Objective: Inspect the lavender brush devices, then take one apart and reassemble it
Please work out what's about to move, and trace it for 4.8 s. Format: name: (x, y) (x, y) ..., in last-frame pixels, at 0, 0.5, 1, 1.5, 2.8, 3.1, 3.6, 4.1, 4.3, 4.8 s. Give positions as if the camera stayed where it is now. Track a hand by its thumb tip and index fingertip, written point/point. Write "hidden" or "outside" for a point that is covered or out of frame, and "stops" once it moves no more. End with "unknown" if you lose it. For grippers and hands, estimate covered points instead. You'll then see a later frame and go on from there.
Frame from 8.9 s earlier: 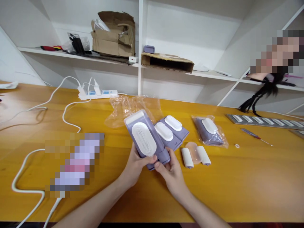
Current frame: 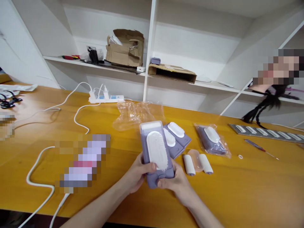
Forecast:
left hand: (160, 167)/(162, 153) (161, 167)/(167, 154) (148, 155)/(162, 148) (154, 158)/(157, 146) (165, 175)/(157, 146) (166, 176)/(158, 147) (163, 171)/(159, 146) (158, 166)/(158, 148) (160, 167)/(161, 149) (141, 143)/(163, 149)
right hand: (156, 183)/(156, 160) (156, 180)/(157, 164) (158, 183)/(155, 164) (156, 175)/(158, 162) (155, 181)/(160, 158) (155, 184)/(161, 158) (158, 181)/(160, 160) (149, 179)/(152, 158) (150, 177)/(153, 161) (148, 185)/(149, 174)

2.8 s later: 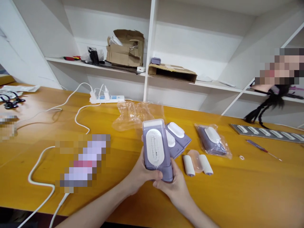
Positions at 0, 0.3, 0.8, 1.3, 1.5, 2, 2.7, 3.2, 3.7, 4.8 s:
lavender brush device with white bristle pad: (157, 149) (159, 151) (160, 152) (153, 148) (155, 148) (151, 153) (150, 157) (149, 157) (151, 155) (148, 160)
left hand: (163, 176)/(156, 146) (164, 176)/(157, 147) (162, 172)/(158, 146) (156, 167)/(157, 148) (159, 168)/(160, 150) (139, 143)/(162, 149) (141, 143)/(158, 146) (139, 138)/(159, 144) (142, 139)/(157, 143) (134, 136)/(158, 140)
right hand: (154, 182)/(159, 158) (153, 185)/(160, 158) (157, 182)/(159, 160) (148, 179)/(151, 158) (148, 177)/(151, 161) (146, 186)/(148, 174) (146, 188)/(150, 185) (146, 192)/(148, 182) (147, 188)/(151, 178) (145, 196)/(148, 187)

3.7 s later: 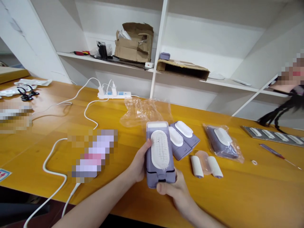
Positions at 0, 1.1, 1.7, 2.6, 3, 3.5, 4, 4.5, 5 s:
lavender brush device with white bristle pad: (160, 153) (157, 159) (158, 158) (169, 149) stops
left hand: (150, 136)/(165, 142) (142, 133)/(167, 139) (143, 131)/(168, 138) (171, 171)/(168, 145) (167, 163)/(164, 141) (165, 162)/(167, 149) (165, 162)/(167, 146) (165, 160)/(164, 141) (163, 162)/(164, 142)
right hand: (156, 187)/(159, 177) (155, 195)/(156, 185) (154, 194)/(157, 181) (162, 180)/(165, 170) (162, 180)/(164, 164) (163, 179)/(163, 166) (163, 179)/(162, 164) (167, 177)/(162, 160) (165, 179)/(162, 160)

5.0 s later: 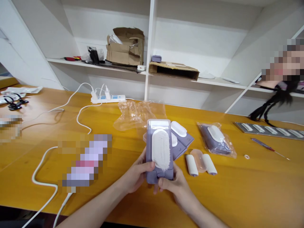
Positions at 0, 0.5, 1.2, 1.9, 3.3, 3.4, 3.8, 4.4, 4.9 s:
left hand: (156, 163)/(158, 143) (162, 171)/(162, 152) (163, 170)/(164, 152) (166, 170)/(159, 151) (165, 168)/(159, 145) (166, 168)/(160, 143) (135, 152)/(132, 135) (157, 174)/(157, 143) (159, 175)/(158, 142)
right hand: (158, 180)/(156, 161) (157, 178)/(157, 167) (160, 176)/(160, 171) (155, 177)/(157, 166) (154, 177)/(159, 164) (156, 175)/(160, 163) (157, 172)/(160, 162) (156, 178)/(156, 162) (157, 181)/(158, 159)

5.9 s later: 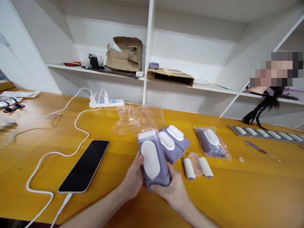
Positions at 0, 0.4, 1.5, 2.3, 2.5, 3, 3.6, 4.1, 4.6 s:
lavender brush device with white bristle pad: (153, 159) (153, 160) (158, 156) (159, 154) (159, 155) (158, 156) (145, 159) stops
left hand: (143, 153)/(147, 146) (143, 155)/(146, 147) (130, 153)/(134, 138) (155, 183)/(157, 149) (152, 183)/(156, 149) (150, 183)/(154, 154) (144, 154)/(144, 149) (140, 154)/(142, 153) (138, 154)/(141, 152)
right hand: (152, 186)/(155, 168) (152, 186)/(155, 167) (156, 179)/(159, 161) (156, 180)/(160, 163) (156, 180)/(160, 164) (155, 180)/(158, 165) (154, 181)/(156, 162) (146, 184)/(151, 164) (145, 185)/(152, 161)

